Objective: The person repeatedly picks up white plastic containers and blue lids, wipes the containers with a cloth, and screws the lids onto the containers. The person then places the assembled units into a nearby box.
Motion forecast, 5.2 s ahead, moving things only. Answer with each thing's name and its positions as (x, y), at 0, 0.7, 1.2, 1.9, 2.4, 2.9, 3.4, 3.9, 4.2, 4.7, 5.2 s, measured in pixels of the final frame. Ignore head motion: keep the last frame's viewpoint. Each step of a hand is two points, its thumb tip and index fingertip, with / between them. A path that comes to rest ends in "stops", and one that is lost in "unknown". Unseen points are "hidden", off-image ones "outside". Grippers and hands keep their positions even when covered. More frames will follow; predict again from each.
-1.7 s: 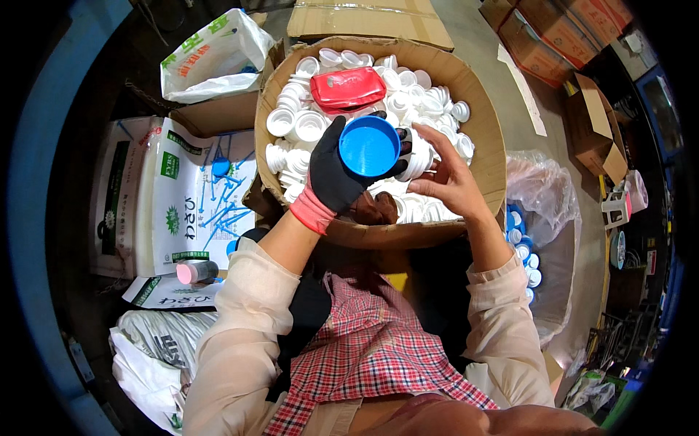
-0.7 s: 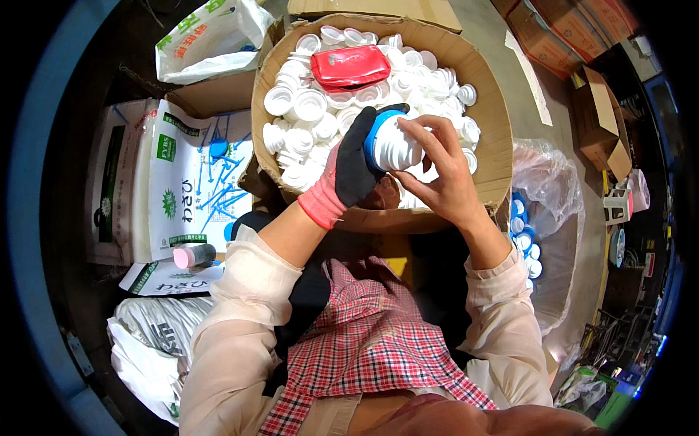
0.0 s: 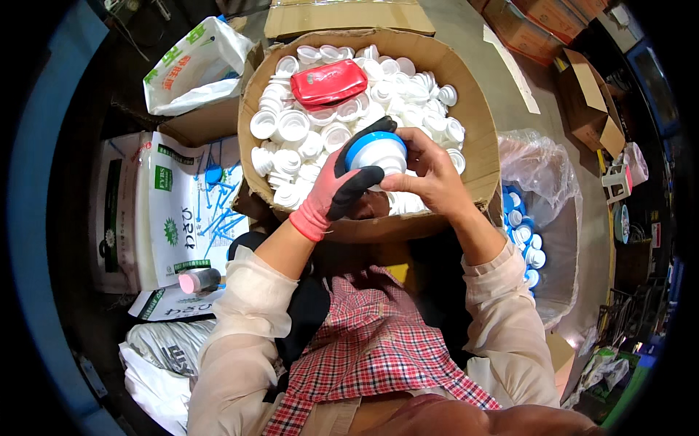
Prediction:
blue plastic lid: (376, 147) (545, 170) (511, 220) hidden hidden hidden hidden hidden hidden hidden hidden
white ribbed plastic container: (379, 163) (543, 173) (508, 221) hidden hidden hidden hidden hidden hidden hidden hidden
blue plastic lid: (213, 173) (213, 173) (213, 173) (213, 173) (213, 173) (216, 173) (229, 217) (229, 244) (200, 179) (276, 167) (365, 159)
blue plastic lid: (233, 254) (233, 254) (233, 254) (233, 254) (233, 254) (233, 254) (233, 254) (233, 246) (212, 188) (281, 179) (375, 170)
brown cloth: (369, 206) (369, 206) (369, 206) (369, 206) (369, 206) (344, 202) (347, 206) (339, 202) (346, 191) (380, 141) (395, 160)
left hand: (379, 173)/(383, 131) (339, 140)/(362, 128) (361, 144)/(374, 140) (360, 135)/(366, 130) (157, 179)/(163, 171) (220, 181)/(202, 169) (236, 225)/(222, 205) (240, 247)/(223, 237) (190, 185)/(205, 170) (335, 129)/(366, 126) (364, 146)/(372, 131)
right hand: (382, 188)/(385, 138) (551, 181)/(552, 168) (510, 219)/(520, 225) (508, 212)/(507, 205) (426, 196)/(415, 178) (365, 219)/(351, 193) (366, 219)/(354, 194) (366, 207)/(356, 193) (372, 186)/(364, 177) (353, 172)/(342, 153) (379, 144)/(386, 134)

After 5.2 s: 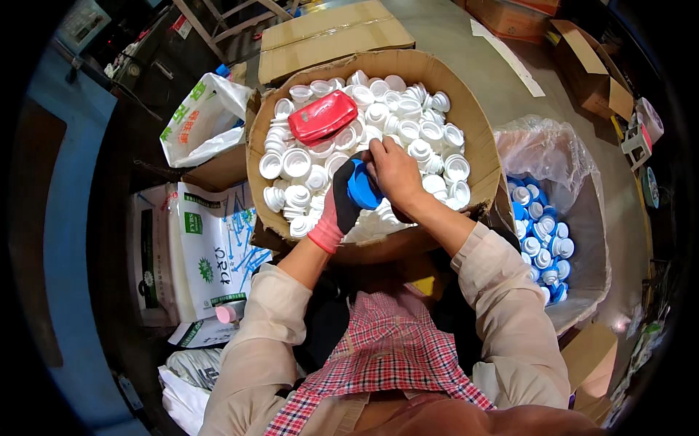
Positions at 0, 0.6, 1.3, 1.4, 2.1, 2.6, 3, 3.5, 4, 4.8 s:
blue plastic lid: (362, 183) (360, 173) (357, 162) (348, 167) (358, 191) (312, 164) (319, 162) (322, 158) (347, 174) (350, 170)
brown cloth: (384, 180) (338, 186) (375, 176) (386, 179) (376, 198) (357, 210) stops
white ribbed plastic container: hidden hidden hidden hidden hidden hidden hidden (412, 160) (379, 166) (380, 167)
left hand: (353, 172)/(361, 156) (345, 173)/(352, 154) (332, 152)/(361, 156) (330, 155)/(363, 155) (336, 170)/(343, 166) (262, 150)/(310, 135) (274, 155)/(315, 134) (284, 158)/(318, 134) (318, 163)/(346, 150) (361, 182)/(340, 146)
right hand: (372, 167)/(376, 156) (345, 180)/(337, 157) (371, 175)/(367, 154) (360, 187)/(355, 167) (362, 156)/(367, 150) (419, 158)/(418, 141) (414, 155)/(415, 137) (413, 159)/(410, 150) (388, 194)/(371, 148) (384, 197)/(375, 146)

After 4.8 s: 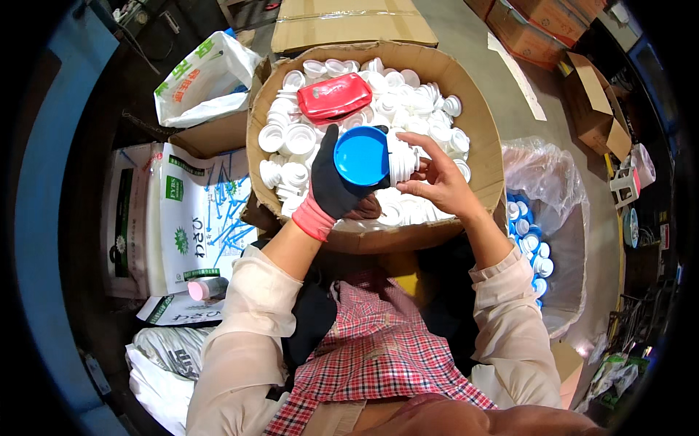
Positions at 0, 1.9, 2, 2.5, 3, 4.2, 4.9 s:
blue plastic lid: (363, 156) (469, 158) (533, 181) (517, 299) hidden hidden hidden
blue plastic lid: hidden hidden (357, 167) (357, 167) (357, 167) (302, 141) (333, 149)
white ribbed plastic container: (402, 159) (465, 169) (529, 190) (512, 299) hidden hidden hidden
left hand: (380, 170)/(363, 129) (348, 153)/(369, 132) (350, 151)/(369, 129) (365, 154)/(375, 142) (330, 137)/(345, 126) (254, 119)/(303, 105) (285, 115)/(349, 107)
right hand: (400, 190)/(400, 136) (464, 192)/(477, 159) (527, 203)/(537, 182) (504, 301)/(520, 295) (533, 245)/(538, 238) (364, 129)/(373, 127) (401, 139)/(399, 131)

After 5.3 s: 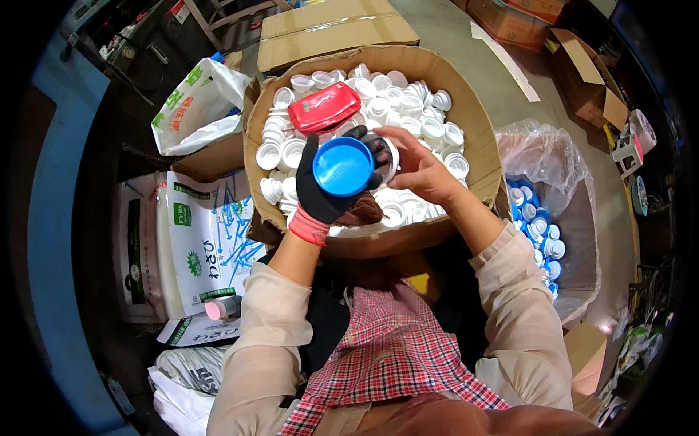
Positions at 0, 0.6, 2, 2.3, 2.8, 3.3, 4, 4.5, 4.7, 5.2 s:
blue plastic lid: (343, 167) (348, 162) (357, 153) (364, 159) (551, 193) (505, 290) (485, 297) hidden hidden hidden
white ribbed plastic container: (384, 159) (390, 155) (358, 169) (365, 176) (556, 203) (511, 291) (493, 293) hidden hidden hidden
blue plastic lid: hidden hidden hidden hidden hidden hidden hidden hidden (250, 240) (277, 233)
left hand: (304, 136)/(360, 129) (309, 138)/(358, 130) (361, 175)/(356, 134) (356, 183)/(363, 143) (336, 155)/(354, 139) (353, 163)/(356, 156) (365, 172)/(372, 169) (272, 153)/(278, 143) (192, 206)/(198, 200) (276, 245)/(262, 226)
right hand: (393, 190)/(376, 131) (388, 189)/(383, 132) (364, 204)/(370, 134) (369, 202)/(371, 157) (552, 215)/(562, 191) (506, 300)/(517, 279) (487, 301)/(492, 283) (534, 233)/(537, 225) (501, 204)/(500, 195) (372, 221)/(371, 215)

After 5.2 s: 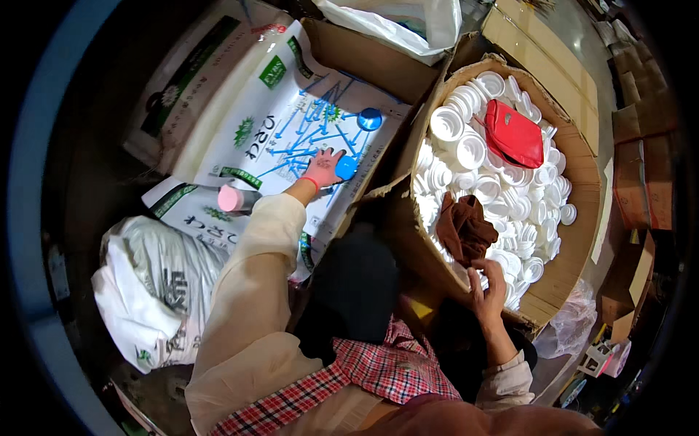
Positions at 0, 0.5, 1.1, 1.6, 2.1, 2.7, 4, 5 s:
brown cloth: (465, 228) (465, 228) (463, 227) (515, 238) (541, 260) (512, 275) (530, 272) (557, 261)
blue plastic lid: (346, 167) (362, 124) (361, 97) (498, 180) (548, 260) (507, 240) (499, 258) (499, 258)
blue plastic lid: (370, 119) (373, 118) (372, 93) (477, 229) (464, 227) (452, 224) (491, 219) (533, 276)
left hand: (340, 180)/(342, 152) (365, 134)/(362, 109) (369, 111)/(362, 85) (507, 143)/(514, 163) (549, 262)/(561, 251) (515, 232)/(512, 226) (487, 212)/(494, 201) (543, 245)/(555, 239)
right hand: (472, 271)/(477, 265) (472, 280)/(473, 277) (469, 255)/(482, 225) (532, 243)/(535, 238) (516, 282)/(523, 274) (520, 273)/(526, 260) (538, 269)/(542, 255) (537, 271)/(554, 261)

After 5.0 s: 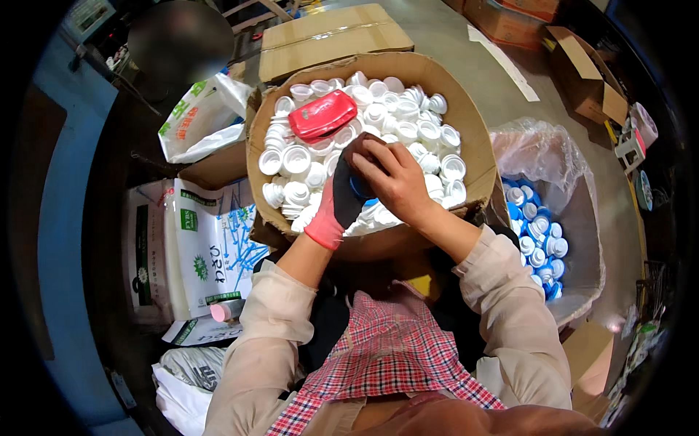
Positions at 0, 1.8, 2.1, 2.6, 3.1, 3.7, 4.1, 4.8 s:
brown cloth: (365, 155) (398, 202) stops
blue plastic lid: (362, 183) (340, 149) (351, 157) (360, 161) (359, 159) (429, 157) (543, 261) hidden
white ribbed plastic container: hidden (414, 138) (391, 157) (371, 166) (368, 173) (424, 168) (539, 261) hidden
left hand: (355, 159)/(366, 144) (302, 138)/(351, 126) (341, 150)/(355, 126) (377, 170)/(363, 133) (371, 176)/(372, 134) (330, 149)/(361, 131) (362, 158)/(376, 148) (342, 142)/(352, 135)
right hand: (372, 176)/(360, 158) (424, 161)/(416, 110) (392, 189)/(392, 129) (373, 192)/(375, 146) (377, 185)/(378, 136) (434, 194)/(435, 147) (535, 263)/(551, 250) (463, 185)/(464, 172)

